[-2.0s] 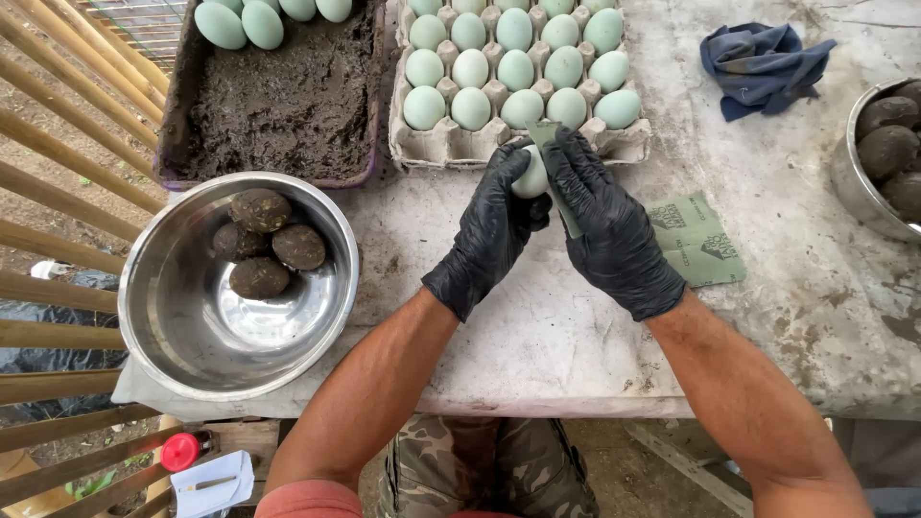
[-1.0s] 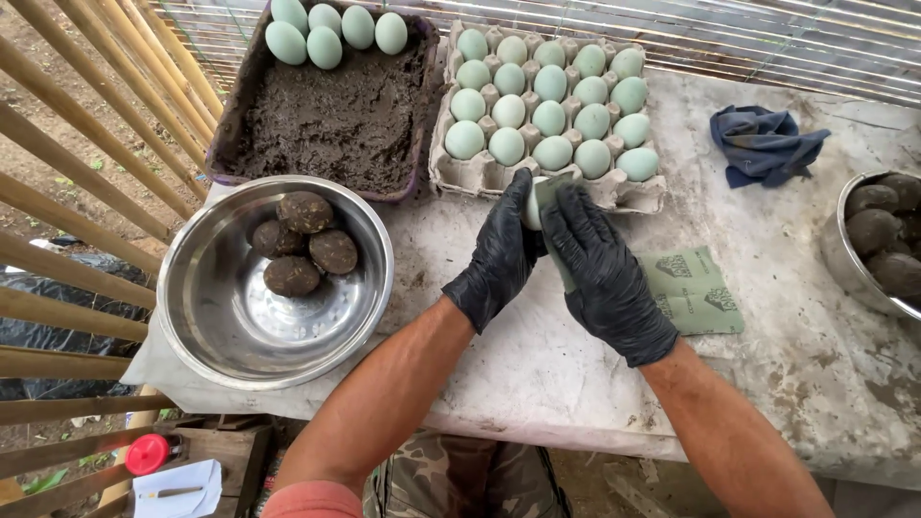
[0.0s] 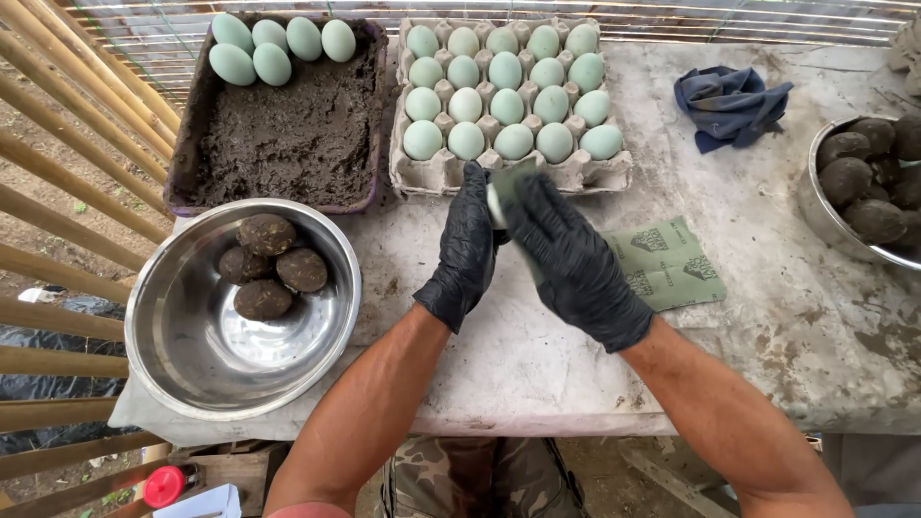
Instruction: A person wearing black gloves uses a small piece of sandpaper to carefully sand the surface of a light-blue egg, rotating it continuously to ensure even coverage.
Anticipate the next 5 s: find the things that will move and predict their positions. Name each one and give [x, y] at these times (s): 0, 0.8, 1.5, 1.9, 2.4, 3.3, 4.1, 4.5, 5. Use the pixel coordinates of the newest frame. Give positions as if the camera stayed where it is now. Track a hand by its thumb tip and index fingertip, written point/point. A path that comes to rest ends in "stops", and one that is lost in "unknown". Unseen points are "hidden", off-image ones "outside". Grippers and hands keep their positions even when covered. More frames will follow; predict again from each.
light-blue egg: [499, 200] [505, 202] [496, 195] [502, 192] [486, 187] [490, 187] [487, 196] stops
small green sandpaper piece: [518, 213] [532, 213] [527, 208] [525, 205] [513, 212] [502, 224] [510, 209] [517, 216] [512, 219]
left hand: [492, 156]/[514, 166] [482, 167]/[507, 186] [474, 166]/[503, 178] [480, 162]/[505, 174] [474, 162]/[493, 172] [483, 164]/[502, 174] [472, 150]/[498, 158] stops
right hand: [520, 244]/[494, 200] [533, 235]/[521, 183] [537, 240]/[516, 191] [533, 244]/[508, 193] [535, 261]/[496, 213] [537, 268]/[485, 234] [521, 254]/[494, 210] [521, 253]/[502, 195] [526, 261]/[496, 200]

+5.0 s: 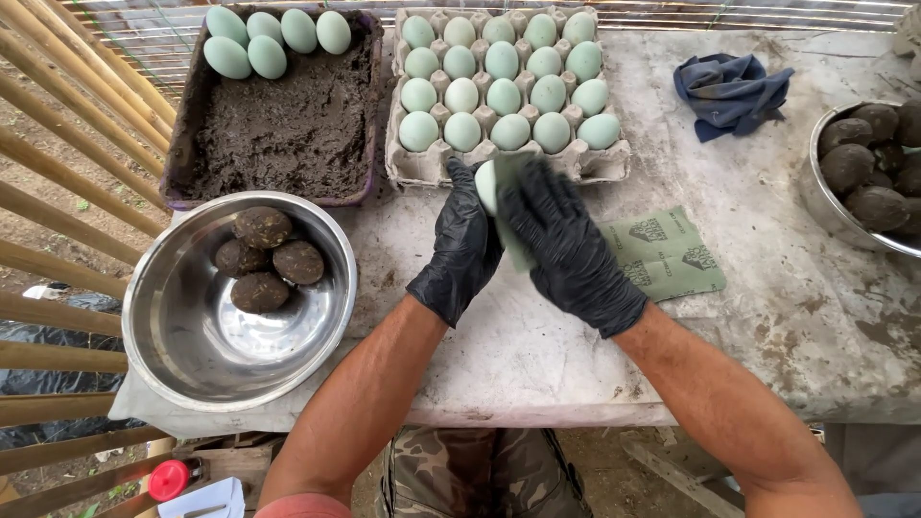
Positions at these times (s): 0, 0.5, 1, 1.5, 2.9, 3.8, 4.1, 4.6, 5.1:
light-blue egg: [489, 187] [499, 178] [496, 177] [487, 186] [500, 162] [512, 198] [501, 199] [500, 180] [502, 158]
small green sandpaper piece: [514, 210] [503, 231] [504, 228] [516, 202] [503, 216] [532, 206] [530, 196] [525, 200] [505, 211]
left hand: [471, 139]/[497, 146] [473, 141]/[497, 146] [470, 137]/[490, 142] [474, 142]/[490, 143] [493, 151]/[496, 137] [501, 143]/[521, 152] [484, 152]/[509, 154] [480, 150]/[495, 138] [494, 157]/[498, 131]
right hand: [528, 252]/[497, 191] [513, 272]/[482, 220] [517, 276]/[482, 223] [515, 242]/[497, 188] [524, 266]/[482, 218] [536, 226]/[516, 186] [538, 231]/[521, 178] [538, 239]/[514, 186] [530, 247]/[485, 202]

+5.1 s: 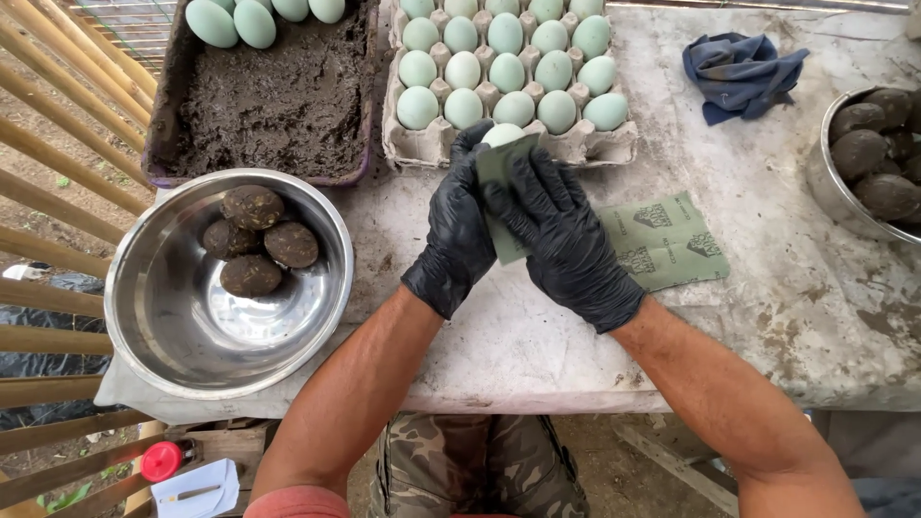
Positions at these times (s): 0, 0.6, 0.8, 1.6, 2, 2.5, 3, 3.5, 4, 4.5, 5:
light-blue egg: [504, 140] [504, 142] [504, 150] [504, 152] [501, 160] [487, 154] [499, 155] [510, 181] [513, 187] [509, 151] [491, 149]
small green sandpaper piece: [505, 196] [520, 189] [538, 169] [538, 174] [533, 177] [514, 189] [536, 171] [530, 180] [536, 184] [506, 204] [498, 204]
left hand: [495, 138]/[499, 111] [508, 154]/[509, 119] [500, 144]/[511, 109] [484, 121]/[505, 108] [478, 125]/[498, 120] [453, 119]/[491, 111] [470, 118]/[495, 116] [487, 142]/[522, 152] [500, 153]/[522, 168] [417, 128]/[507, 124] [478, 129]/[505, 135]
right hand: [530, 234]/[485, 185] [538, 225]/[495, 176] [553, 214]/[520, 151] [551, 216]/[519, 154] [550, 223]/[514, 159] [533, 229]/[492, 184] [550, 211]/[523, 154] [548, 215]/[520, 159] [534, 213]/[523, 162] [527, 240]/[489, 208] [516, 245]/[479, 205]

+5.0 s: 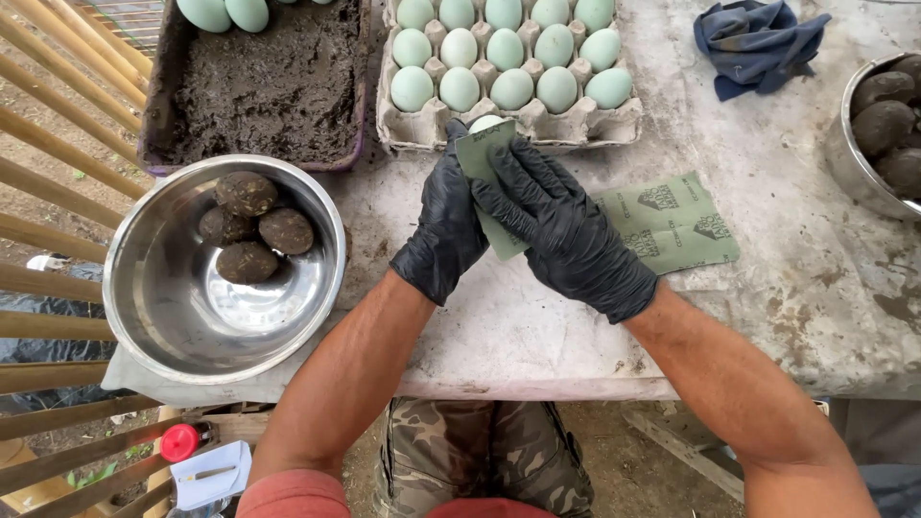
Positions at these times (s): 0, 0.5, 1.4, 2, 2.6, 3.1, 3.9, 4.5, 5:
light-blue egg: [486, 129] [495, 138] [508, 154] [512, 157] [516, 161] [527, 166] [491, 137] [498, 133] [500, 135]
small green sandpaper piece: [494, 187] [499, 181] [533, 153] [518, 166] [539, 168] [549, 156] [506, 191] stops
left hand: [472, 108]/[501, 114] [482, 110]/[518, 120] [509, 117]/[523, 117] [502, 104]/[513, 111] [509, 118]/[520, 119] [516, 138]/[525, 127] [489, 112]/[510, 123] [499, 130]/[514, 133] [497, 114]/[521, 116]
right hand: [513, 229]/[473, 188] [513, 222]/[479, 183] [529, 192]/[517, 136] [515, 204]/[499, 151] [536, 187]/[524, 136] [551, 181]/[538, 123] [505, 225]/[481, 174] [512, 216]/[492, 158] [510, 224]/[479, 174]

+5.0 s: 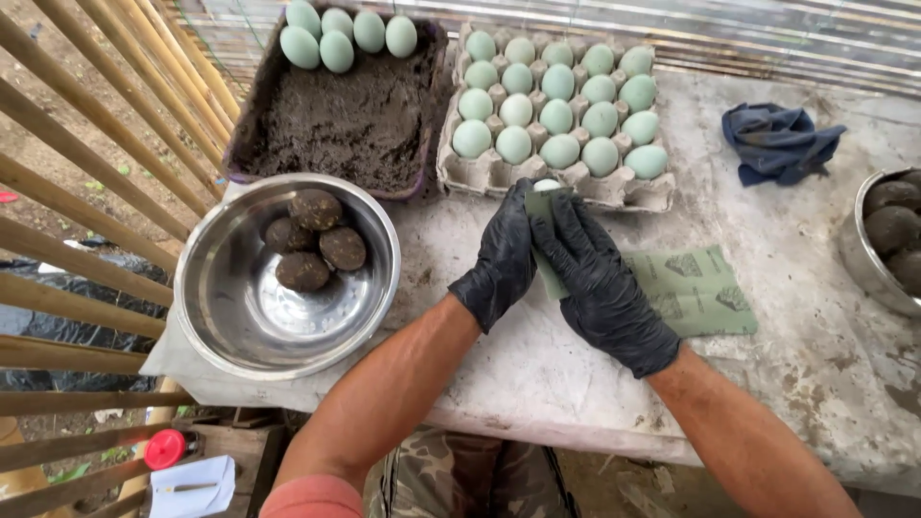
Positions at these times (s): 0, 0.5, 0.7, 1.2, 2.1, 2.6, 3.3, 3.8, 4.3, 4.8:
light-blue egg: [547, 190] [566, 219] [541, 190] [540, 187] [539, 202] [559, 211] [544, 206] [558, 216] [547, 204] [535, 192]
small green sandpaper piece: [550, 239] [588, 219] [543, 240] [544, 233] [561, 229] [595, 230] [571, 223] [587, 209] [568, 219] [538, 240]
left hand: [548, 172]/[567, 176] [570, 183]/[581, 194] [547, 167]/[565, 187] [543, 181]/[563, 192] [545, 177]/[568, 186] [542, 181]/[567, 187] [520, 173]/[557, 187] [527, 176]/[563, 196] [547, 177]/[568, 182] [523, 174]/[550, 181]
right hand: [546, 270]/[526, 221] [574, 247]/[574, 191] [538, 277]/[524, 220] [552, 274]/[529, 219] [558, 255]/[545, 210] [583, 239]/[581, 189] [565, 249]/[557, 203] [582, 232]/[579, 189] [561, 254]/[559, 196] [536, 281]/[525, 227]

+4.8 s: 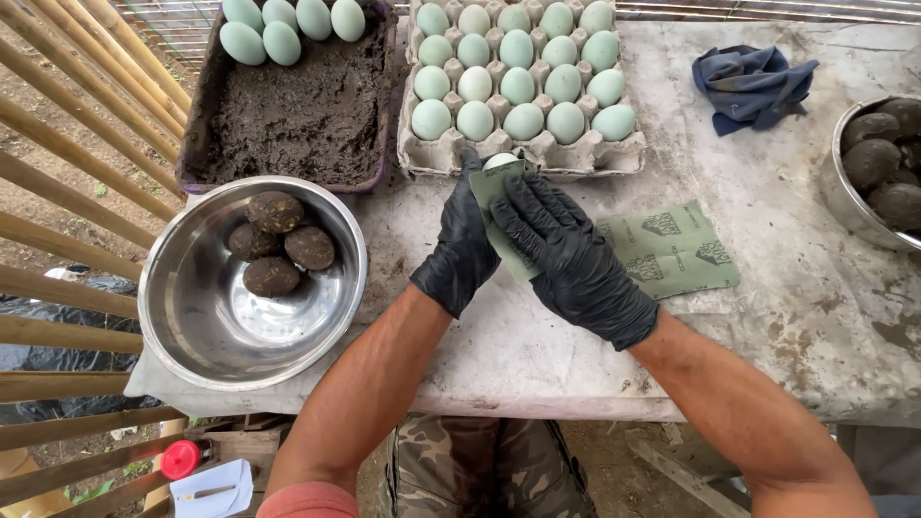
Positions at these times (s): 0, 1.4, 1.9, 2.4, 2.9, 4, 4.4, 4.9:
light-blue egg: [501, 167] [526, 187] [530, 194] [506, 187] [514, 187] [526, 190] stops
small green sandpaper piece: [505, 217] [556, 207] [554, 188] [524, 207] [540, 187] [532, 198] [537, 191] [538, 187]
left hand: [485, 149]/[515, 153] [507, 148]/[536, 165] [503, 155]/[534, 180] [500, 146]/[521, 168] [503, 156]/[518, 172] [519, 174]/[533, 158] [512, 163]/[528, 163] [512, 158]/[529, 171]
right hand: [509, 259]/[490, 205] [544, 212]/[546, 150] [548, 206]/[546, 160] [514, 236]/[503, 184] [531, 219]/[528, 165] [526, 236]/[513, 184] [528, 230]/[522, 176] [535, 225]/[525, 173]

